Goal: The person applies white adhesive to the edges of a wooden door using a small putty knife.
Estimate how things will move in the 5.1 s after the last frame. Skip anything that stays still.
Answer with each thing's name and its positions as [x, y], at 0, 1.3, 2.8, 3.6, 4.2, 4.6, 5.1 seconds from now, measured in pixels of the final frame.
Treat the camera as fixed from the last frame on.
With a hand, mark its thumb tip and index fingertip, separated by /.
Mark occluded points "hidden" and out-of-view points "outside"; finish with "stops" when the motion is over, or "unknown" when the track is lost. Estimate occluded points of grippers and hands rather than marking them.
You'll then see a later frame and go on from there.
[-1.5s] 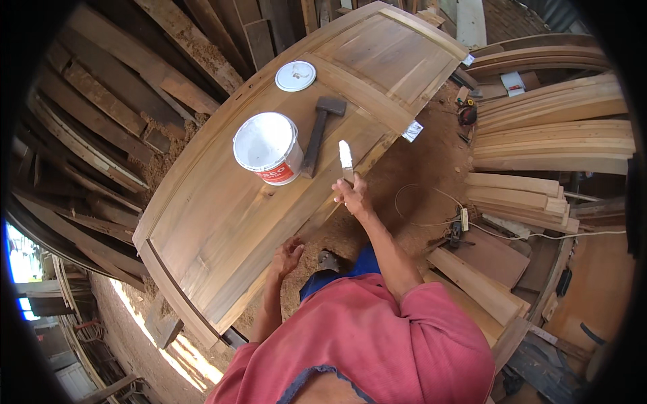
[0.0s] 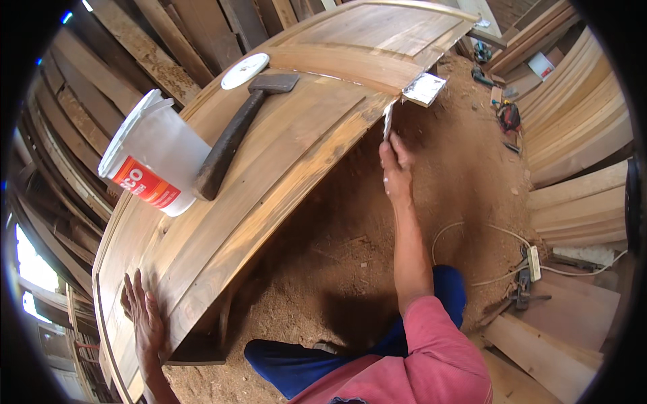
small glue-coated putty knife: [387, 127] [336, 172] [122, 123] [252, 94] [364, 161] [393, 122] [324, 200]
left hand: [150, 294]/[137, 275] [146, 288]/[132, 271] [159, 284]/[138, 264] [151, 284]/[135, 265] stops
right hand: [382, 147]/[384, 132] [354, 176]/[335, 186] [126, 115]/[128, 107] [293, 116]/[276, 82] [367, 180]/[362, 174] [390, 143]/[388, 135] [334, 213]/[326, 208]

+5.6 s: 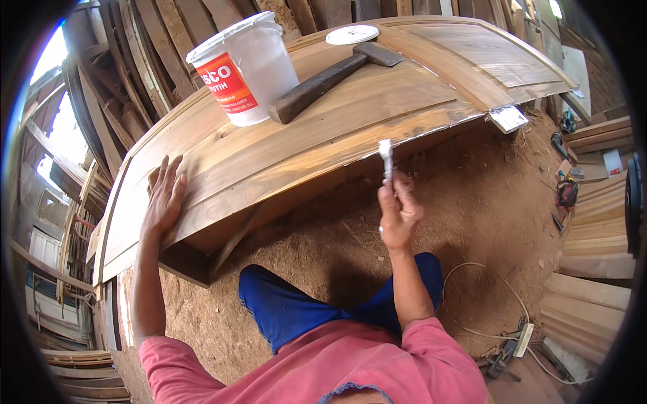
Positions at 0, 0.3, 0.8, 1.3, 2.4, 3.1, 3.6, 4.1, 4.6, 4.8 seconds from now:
small glue-coated putty knife: [387, 166] [401, 165] [372, 174] [348, 189] [279, 218] [421, 157] [453, 146] [413, 158] [310, 203] [276, 219]
left hand: [184, 177]/[178, 158] [184, 178]/[178, 158] [184, 178]/[177, 158] [185, 177]/[177, 157] [186, 175]/[179, 155] [180, 179]/[176, 159] [182, 176]/[177, 157] [184, 179]/[174, 158] [189, 172]/[172, 145] [153, 188]/[128, 162]
right hand: [386, 188]/[386, 176] [397, 188]/[390, 178] [377, 194]/[372, 186] [352, 211]/[355, 186] [310, 224]/[295, 219] [427, 176]/[408, 174] [454, 167]/[435, 166] [418, 175]/[399, 177] [318, 216]/[306, 224] [283, 234]/[276, 232]

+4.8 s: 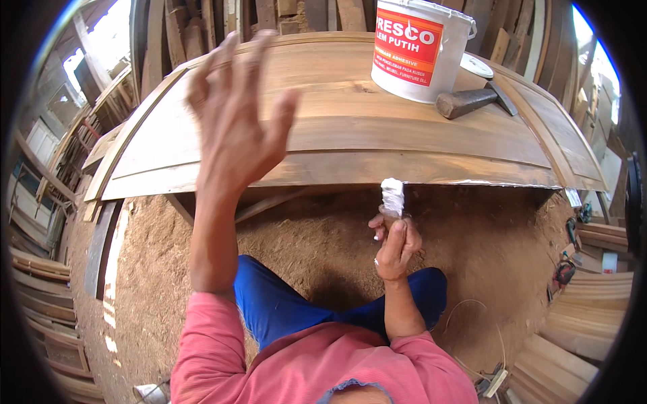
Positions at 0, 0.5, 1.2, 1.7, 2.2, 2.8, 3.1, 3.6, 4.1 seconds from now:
small glue-coated putty knife: [392, 202] [397, 202] [427, 198] [364, 206] [333, 206] [350, 205] [485, 213] outside hidden
left hand: [289, 98]/[262, 47] [187, 167]/[184, 133] [200, 192]/[200, 153] [205, 204]/[202, 162] [211, 211]/[201, 170] [209, 224]/[201, 186] [212, 221]/[202, 185] [189, 193]/[174, 168] [182, 187]/[169, 171]
right hand: [398, 220]/[383, 215] [378, 221]/[393, 208] [407, 223]/[421, 211] [347, 229]/[357, 210] [331, 229]/[348, 216] [338, 231]/[352, 219] [457, 230]/[464, 221] outside [465, 22]/[471, 23]

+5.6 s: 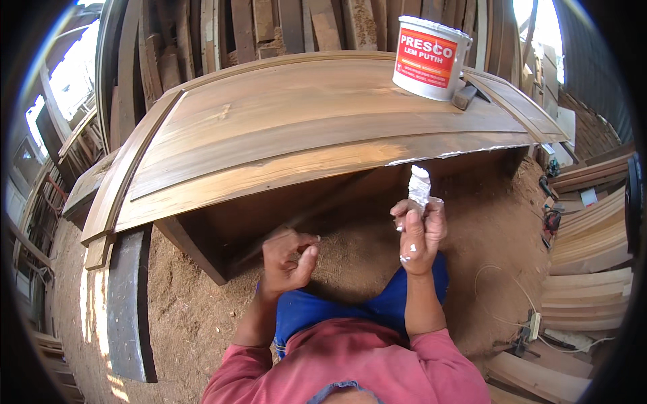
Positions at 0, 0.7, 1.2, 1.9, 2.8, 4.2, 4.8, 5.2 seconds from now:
small glue-coated putty knife: [419, 191] [336, 202] [384, 195] [355, 206] [292, 202] [366, 208] [410, 177] [376, 188]
left hand: [313, 248]/[313, 243] [312, 292]/[309, 289] stops
right hand: [411, 214]/[413, 201] [351, 220]/[364, 205] [382, 219]/[394, 205] [381, 215]/[379, 205] [306, 219]/[319, 205] [395, 212]/[398, 199] [405, 200]/[416, 193] [377, 209]/[389, 195]

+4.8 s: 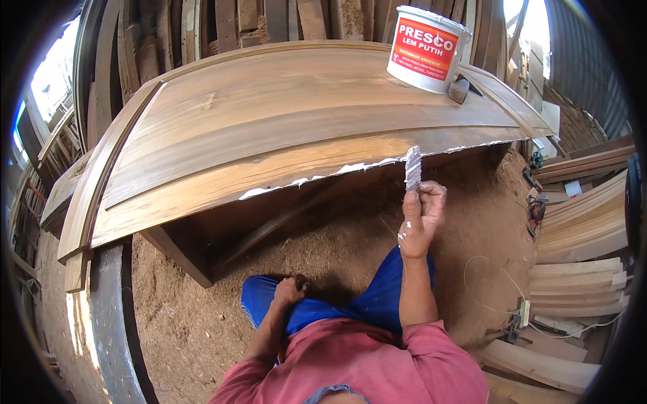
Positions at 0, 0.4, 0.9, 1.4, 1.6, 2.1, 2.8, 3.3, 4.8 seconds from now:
small glue-coated putty knife: [412, 173] [380, 185] [251, 223] [342, 204] [333, 184] [185, 226] [260, 211] [412, 179] [454, 163]
right hand: [408, 196]/[419, 188] [382, 207]/[393, 191] [266, 236]/[272, 224] [343, 231]/[352, 209] [356, 211]/[358, 188] [208, 248]/[210, 228] [265, 236]/[270, 228] [414, 207]/[416, 190] [456, 179]/[453, 170]

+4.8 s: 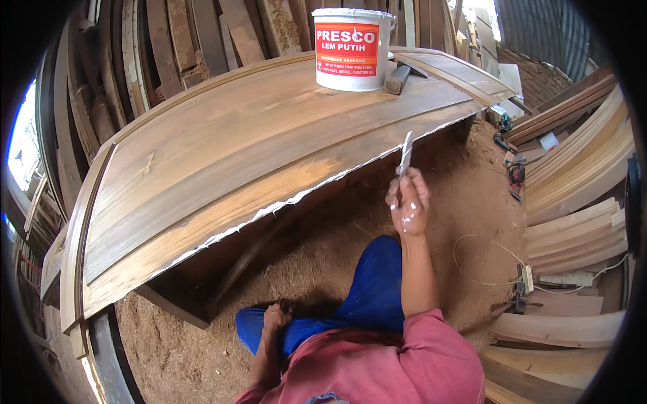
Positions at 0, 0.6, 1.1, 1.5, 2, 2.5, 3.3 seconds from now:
small glue-coated putty knife: [405, 159] [423, 158] [257, 235] [161, 313] [92, 307] [89, 308] [109, 289]
right hand: [411, 175]/[407, 166] [423, 178]/[420, 171] [257, 266]/[257, 251] [178, 308]/[159, 302] [99, 291]/[85, 293] [94, 286]/[79, 293] [102, 273]/[107, 264]

